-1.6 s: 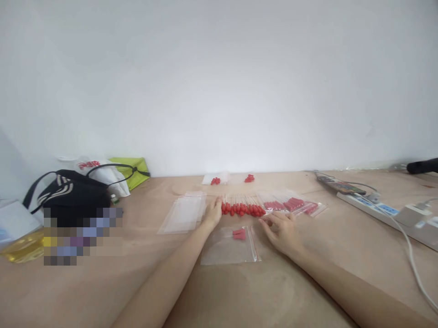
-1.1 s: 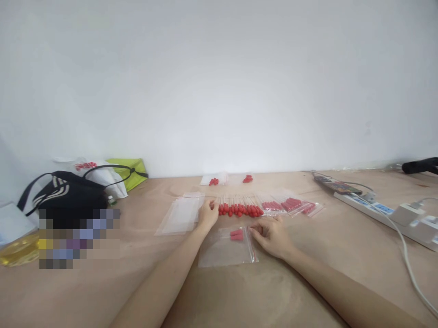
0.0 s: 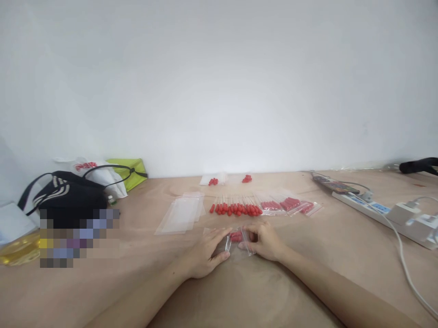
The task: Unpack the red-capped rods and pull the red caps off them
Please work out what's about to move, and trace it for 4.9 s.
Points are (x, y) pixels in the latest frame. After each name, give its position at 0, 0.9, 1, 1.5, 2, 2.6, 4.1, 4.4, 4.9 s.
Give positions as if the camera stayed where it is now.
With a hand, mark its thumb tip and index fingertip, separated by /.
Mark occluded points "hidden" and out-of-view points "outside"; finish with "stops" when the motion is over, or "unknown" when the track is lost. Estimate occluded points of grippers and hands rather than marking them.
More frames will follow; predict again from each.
clear zip bag: (231, 246) (234, 248) (235, 247) (227, 248) (221, 257) (220, 261) (182, 215) stops
pair of red-capped rods: (235, 237) (255, 241) (258, 239) (282, 219) (239, 197) (233, 208) hidden hidden hidden
left hand: (228, 255)/(232, 230) (228, 256)/(234, 236) (228, 255)/(234, 236) (220, 245)/(217, 243) (213, 247)/(211, 241) (223, 253)/(225, 234) (198, 225)/(194, 213) unknown
right hand: (241, 246)/(244, 242) (258, 247)/(257, 240) (261, 247)/(260, 241) (286, 220)/(284, 216) (237, 195)/(234, 192) (235, 212)/(235, 213) (273, 212)/(273, 210) (273, 210)/(274, 214) (280, 207)/(277, 208)

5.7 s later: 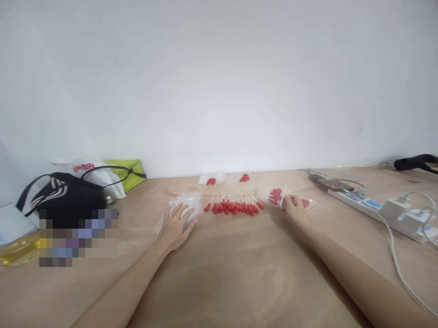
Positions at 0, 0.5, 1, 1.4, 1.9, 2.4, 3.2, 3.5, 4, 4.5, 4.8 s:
clear zip bag: (272, 196) (229, 228) (227, 241) (227, 246) (226, 248) (226, 245) (227, 246) (228, 246) (227, 241) stops
bunch of red-capped rods: (274, 196) (233, 228) (231, 241) (231, 246) (232, 249) (231, 246) hidden hidden (232, 239) stops
left hand: (194, 221)/(195, 211) (211, 234)/(215, 216) (229, 261)/(232, 233) (235, 234)/(241, 234) (242, 241)/(241, 242) (233, 233)/(237, 239) (240, 240)/(238, 243) (241, 244)/(235, 249) (219, 239)/(225, 222) (217, 248)/(222, 228) (212, 242)/(213, 226)
right hand: (286, 195)/(286, 200) (246, 220)/(251, 227) (244, 243)/(248, 228) (238, 246)/(247, 228) (238, 249)/(249, 231) (240, 240)/(241, 236) (246, 240)/(246, 246) (244, 243)/(247, 250) (253, 247)/(253, 251) (251, 250)/(253, 252) (251, 236)/(243, 238)

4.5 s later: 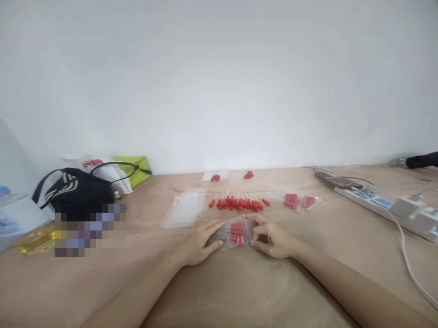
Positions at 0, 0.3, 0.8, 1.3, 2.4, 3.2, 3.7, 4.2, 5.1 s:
bunch of red-capped rods: (235, 233) (235, 233) (236, 236) (237, 230) (244, 233) (252, 231) (257, 234) (263, 229) (268, 197)
left hand: (221, 243)/(226, 223) (217, 237)/(218, 221) (215, 241)/(209, 216) (218, 238)/(218, 222) (221, 240)/(225, 226) stops
right hand: (255, 245)/(258, 247) (255, 231)/(247, 233) (243, 243)/(239, 233) (243, 236)/(242, 228) (247, 249)/(253, 233) (256, 242)/(251, 238) (256, 245)/(255, 238) (266, 238)/(264, 231) (264, 199)/(265, 196)

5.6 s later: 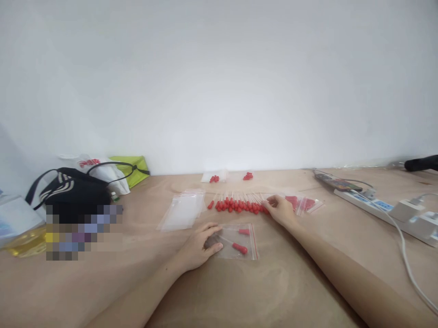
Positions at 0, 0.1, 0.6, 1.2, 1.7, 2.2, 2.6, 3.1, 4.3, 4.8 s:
clear zip bag: (235, 241) (235, 241) (235, 241) (235, 241) (234, 242) (233, 244) (232, 244) (233, 237) (185, 207) (182, 209)
pair of red-capped rods: (240, 241) (240, 241) (240, 241) (240, 241) (241, 241) (243, 243) (248, 240) (255, 226) hidden hidden
left hand: (220, 245)/(224, 230) (220, 245)/(224, 230) (221, 245)/(224, 230) (221, 245)/(224, 230) (222, 242)/(227, 231) (223, 241)/(227, 233) (214, 232)/(204, 218) (220, 239)/(217, 230) (190, 218)/(188, 208) (188, 218)/(190, 207)
right hand: (265, 203)/(267, 204) (265, 204)/(268, 204) (269, 203)/(269, 205) (269, 202)/(269, 203) (248, 240)/(244, 235) (244, 247)/(250, 246) (246, 248)/(245, 246) (248, 230)/(250, 227) (281, 192)/(278, 191) unknown

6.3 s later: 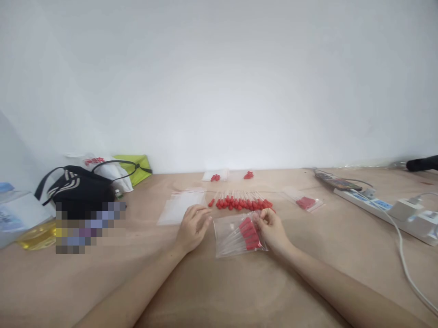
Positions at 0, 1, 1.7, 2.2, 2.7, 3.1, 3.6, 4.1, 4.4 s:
clear zip bag: (240, 234) (235, 240) (236, 240) (233, 237) (232, 242) (233, 243) (234, 243) (233, 238) (235, 237)
bunch of red-capped rods: (248, 232) (243, 241) (241, 242) (238, 238) (237, 243) (238, 244) (238, 244) (239, 238) (239, 236)
left hand: (209, 218)/(212, 212) (244, 228)/(251, 226) (247, 230)/(247, 230) (240, 224)/(242, 229) (244, 230)/(251, 230) (246, 231)/(243, 236) (245, 232)/(241, 239) (232, 231)/(236, 220) (227, 251)/(232, 230)
right hand: (252, 215)/(262, 220) (247, 232)/(259, 222) (245, 237)/(256, 227) (249, 236)/(246, 236) (254, 235)/(245, 238) (254, 236)/(250, 242) (249, 240)/(252, 246) (262, 241)/(254, 244) (249, 239)/(247, 241)

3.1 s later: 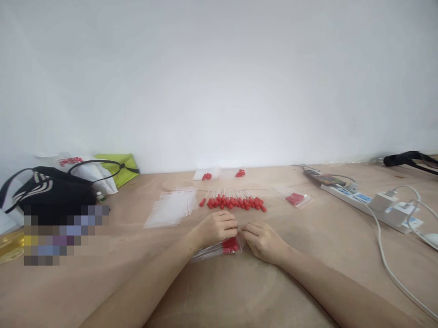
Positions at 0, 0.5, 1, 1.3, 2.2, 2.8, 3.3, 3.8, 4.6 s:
clear zip bag: (220, 247) (221, 247) (222, 240) (225, 238) (226, 237) (226, 236) (227, 236) (229, 236) (234, 239)
bunch of red-capped rods: (229, 245) (229, 245) (230, 239) (230, 237) (234, 236) (239, 233) (241, 232) (249, 231) (236, 214)
left hand: (237, 231)/(235, 237) (236, 232)/(233, 240) (223, 232)/(227, 220) (218, 253)/(224, 231) (221, 244)/(225, 229) (221, 244)/(226, 230) (220, 243)/(225, 231) (220, 243)/(225, 232) (232, 216)/(239, 223)
right hand: (245, 236)/(242, 242) (240, 240)/(244, 246) (253, 240)/(246, 243) (241, 239)/(239, 241) (240, 252)/(240, 237) (243, 243)/(242, 236) (244, 243)/(245, 238) (248, 242)/(248, 230) (245, 227)/(237, 221)

